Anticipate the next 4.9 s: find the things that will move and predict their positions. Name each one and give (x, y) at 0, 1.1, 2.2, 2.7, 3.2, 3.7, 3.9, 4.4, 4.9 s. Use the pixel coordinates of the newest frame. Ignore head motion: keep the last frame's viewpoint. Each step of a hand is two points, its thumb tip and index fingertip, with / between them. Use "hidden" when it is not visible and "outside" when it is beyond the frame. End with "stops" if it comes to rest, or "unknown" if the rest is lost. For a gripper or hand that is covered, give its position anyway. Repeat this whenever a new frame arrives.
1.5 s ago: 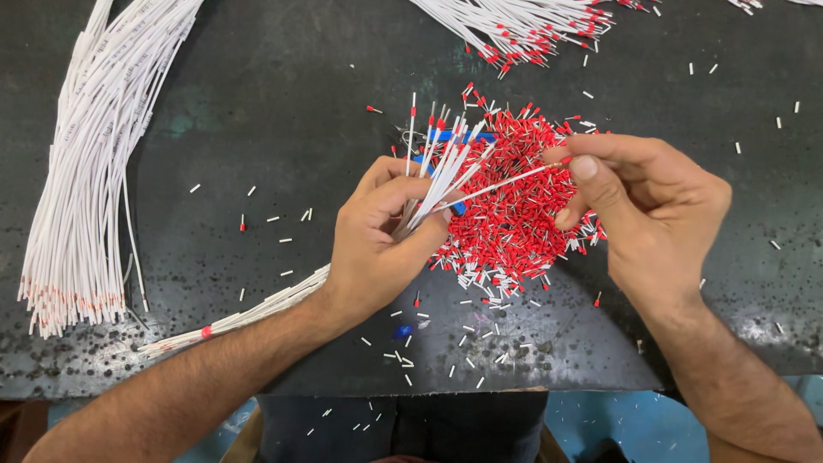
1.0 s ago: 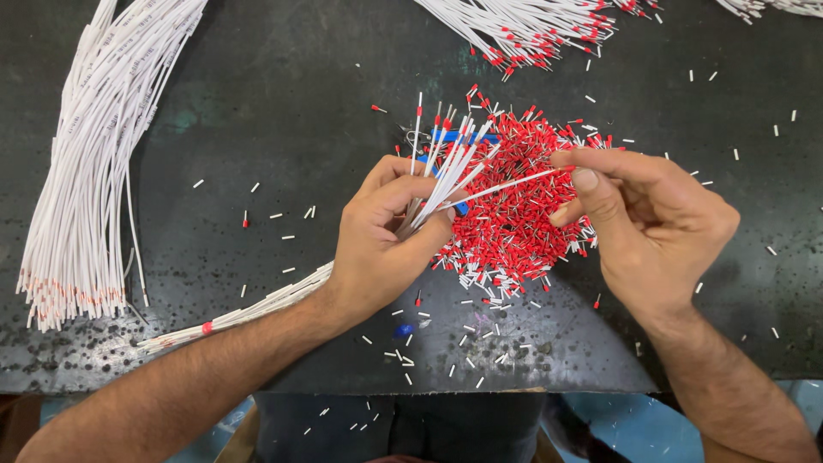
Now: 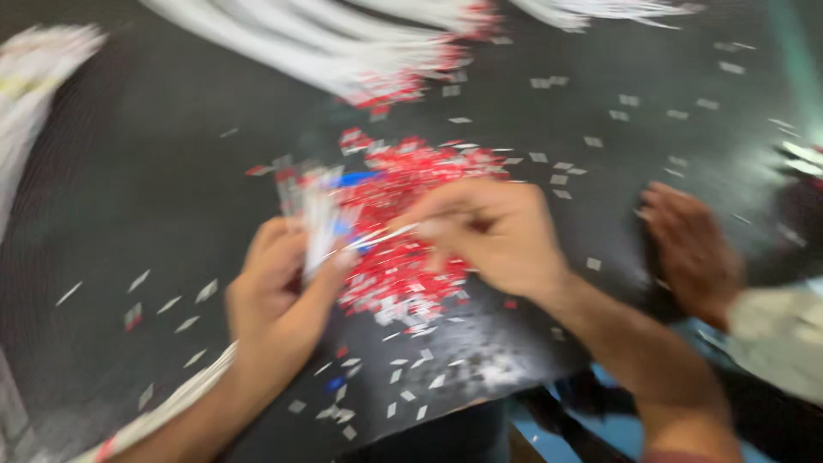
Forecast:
bundle of white wires with a red band: (315, 251) (326, 284) (337, 343) (303, 326) (277, 351) (296, 303) (305, 300) (323, 314) (305, 312)
left hand: (340, 262)/(339, 249) (334, 284)/(329, 280) (367, 332)/(366, 323) (329, 333)/(326, 316) (268, 324)/(282, 314) (304, 324)/(330, 319) (319, 320)/(335, 317) (336, 337)/(353, 336) (330, 321)/(342, 314)
right hand: (428, 233)/(415, 224) (432, 303)/(429, 283) (452, 298)/(453, 291) (412, 338)/(433, 281) (410, 328)/(378, 310) (407, 304)/(387, 280) (400, 302)/(398, 289) (408, 280)/(391, 265) (429, 266)/(422, 244)

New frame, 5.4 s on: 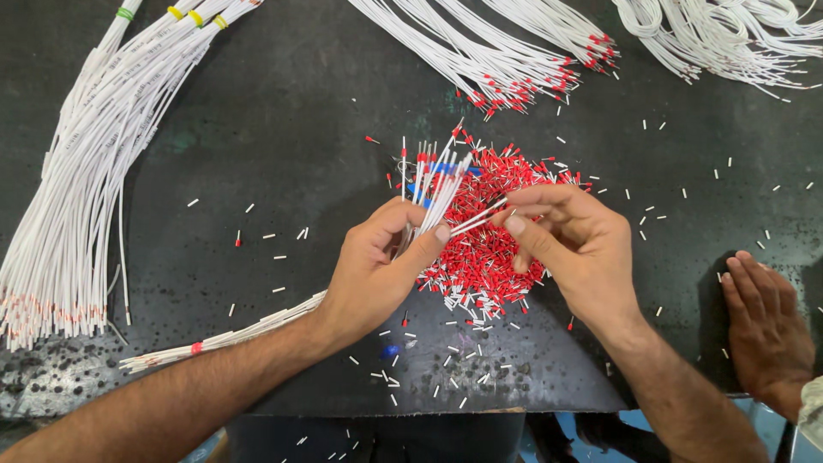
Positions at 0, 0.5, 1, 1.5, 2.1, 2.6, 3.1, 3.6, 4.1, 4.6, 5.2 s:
bundle of white wires with a red band: (422, 226) (426, 229) (431, 232) (436, 229) (436, 229) (427, 222) (428, 220) (434, 221) (438, 217) (427, 206) (421, 211)
left hand: (442, 235)/(442, 240) (446, 246)/(451, 226) (452, 243)/(461, 222) (456, 241)/(465, 223) (458, 239)/(462, 225) (448, 235)/(443, 230) (453, 230)/(452, 223) (459, 227)/(466, 214) (463, 225)/(469, 209) (456, 211)/(459, 195) (455, 210)/(457, 207)
right hand: (518, 224)/(513, 199) (526, 213)/(519, 198) (525, 212)/(519, 199) (531, 210)/(527, 198) (524, 218)/(519, 203) (490, 233)/(493, 191) (507, 209)/(497, 182) (507, 215)/(516, 198) (526, 219)/(524, 205) (616, 138)/(607, 149) (515, 206)/(518, 194)

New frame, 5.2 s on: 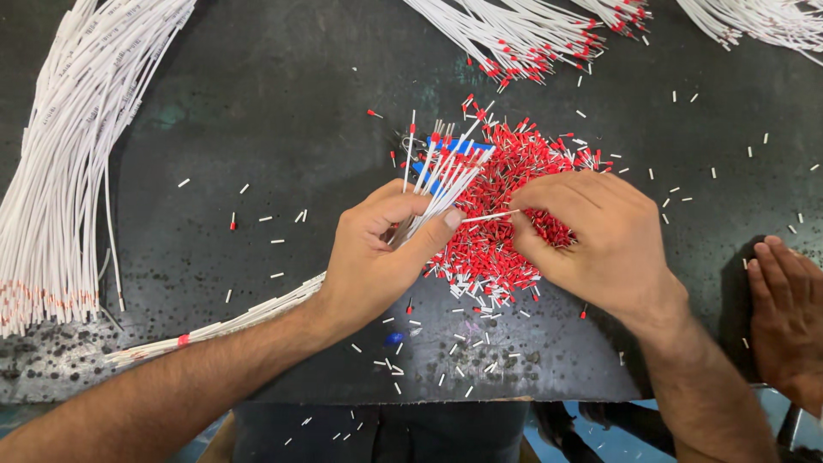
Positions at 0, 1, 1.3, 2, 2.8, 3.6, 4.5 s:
bundle of white wires with a red band: (415, 223) (417, 221) (422, 222) (430, 199) (429, 213) (441, 232) (422, 224)
left hand: (452, 223)/(454, 217) (452, 220)/(453, 218) (453, 225)/(455, 223) (439, 223)/(457, 231) (456, 225)/(465, 200) (469, 249)/(465, 237) (459, 232)/(456, 222)
right hand: (519, 217)/(522, 206) (539, 209)/(533, 193) (511, 228)/(506, 213) (507, 210)/(507, 197) (526, 210)/(518, 185) (544, 232)/(546, 221) (542, 188)/(535, 175)

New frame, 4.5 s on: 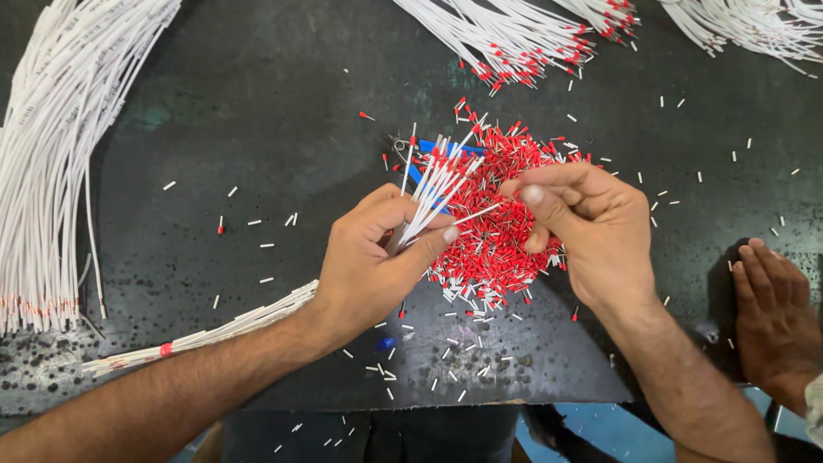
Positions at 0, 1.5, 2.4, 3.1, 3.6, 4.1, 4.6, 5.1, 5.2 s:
right hand: (531, 193)/(524, 179) (491, 221)/(490, 204) (508, 238)/(501, 216) (632, 163)/(619, 168) (511, 236)/(503, 221) (524, 221)/(497, 191) (515, 228)/(515, 210) (492, 241)/(491, 209) (490, 232)/(488, 217)

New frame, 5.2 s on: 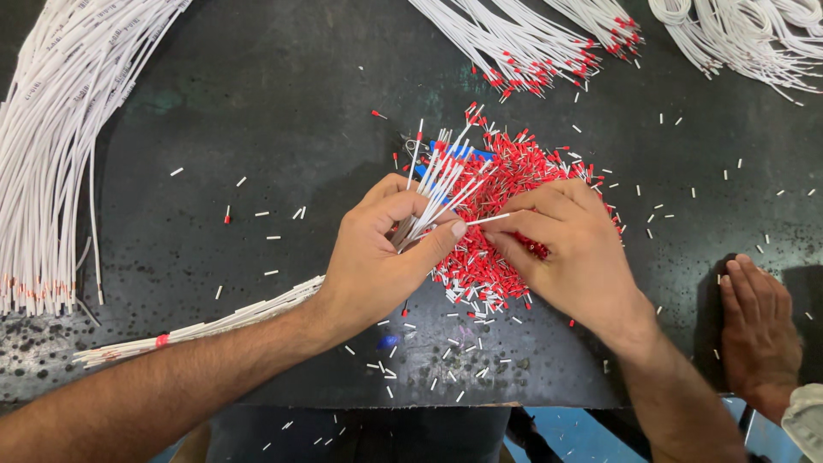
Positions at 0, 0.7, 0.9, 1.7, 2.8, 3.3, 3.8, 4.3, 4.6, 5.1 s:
bundle of white wires with a red band: (417, 226) (415, 228) (415, 228) (409, 222) (412, 224) (411, 224) (412, 226) (410, 229) (422, 207) (426, 225)
small red ferrule: hidden hidden hidden hidden (513, 205) (512, 206) (495, 226) hidden hidden hidden
left hand: (455, 232)/(452, 228) (455, 234)/(452, 230) (455, 232)/(452, 230) (445, 231)/(440, 227) (447, 231)/(443, 226) (448, 233)/(443, 226) (450, 233)/(443, 229) (443, 233)/(439, 226) (447, 231)/(457, 232) (445, 239)/(463, 215)
right hand: (492, 236)/(491, 221) (508, 229)/(512, 208) (502, 235)/(503, 221) (541, 229)/(524, 201) (531, 215)/(530, 198) (529, 217)/(527, 198) (501, 234)/(496, 218) (490, 237)/(491, 217) (513, 221)/(516, 207) (537, 226)/(540, 209)

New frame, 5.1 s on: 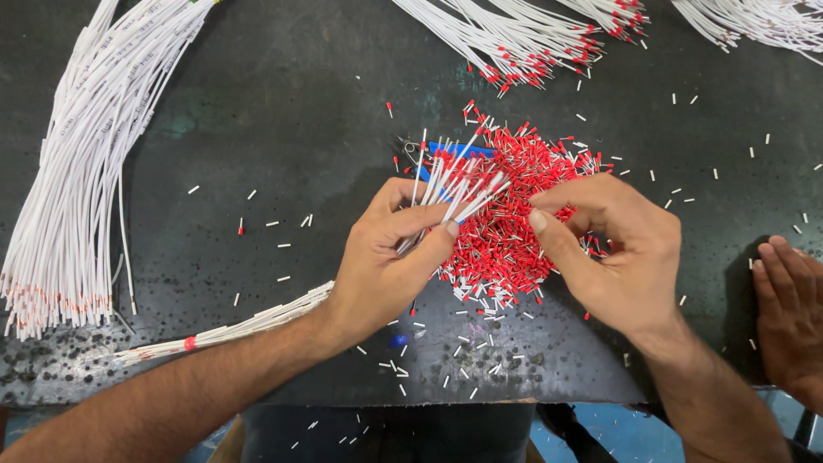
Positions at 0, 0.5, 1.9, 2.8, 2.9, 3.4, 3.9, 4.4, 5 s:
bundle of white wires with a red band: (431, 221) (433, 242) (436, 236) (414, 228) (416, 230) (415, 230) (415, 229) (370, 218) (363, 217)
small red ferrule: hidden hidden hidden hidden hidden (522, 205) (521, 206) (486, 215) (494, 208)
left hand: (450, 233)/(467, 208) (463, 254)/(466, 239) (469, 253)/(472, 238) (460, 231)/(458, 222) (462, 234)/(460, 225) (462, 235)/(460, 226) (462, 232)/(459, 226) (416, 223)/(412, 213) (400, 225)/(395, 220)
right hand: (543, 216)/(545, 198) (520, 244)/(517, 222) (536, 235)/(539, 227) (537, 206)/(535, 164) (534, 203)/(529, 177) (538, 209)/(535, 195) (537, 209)/(534, 195) (505, 220)/(499, 212) (504, 222)/(494, 208)

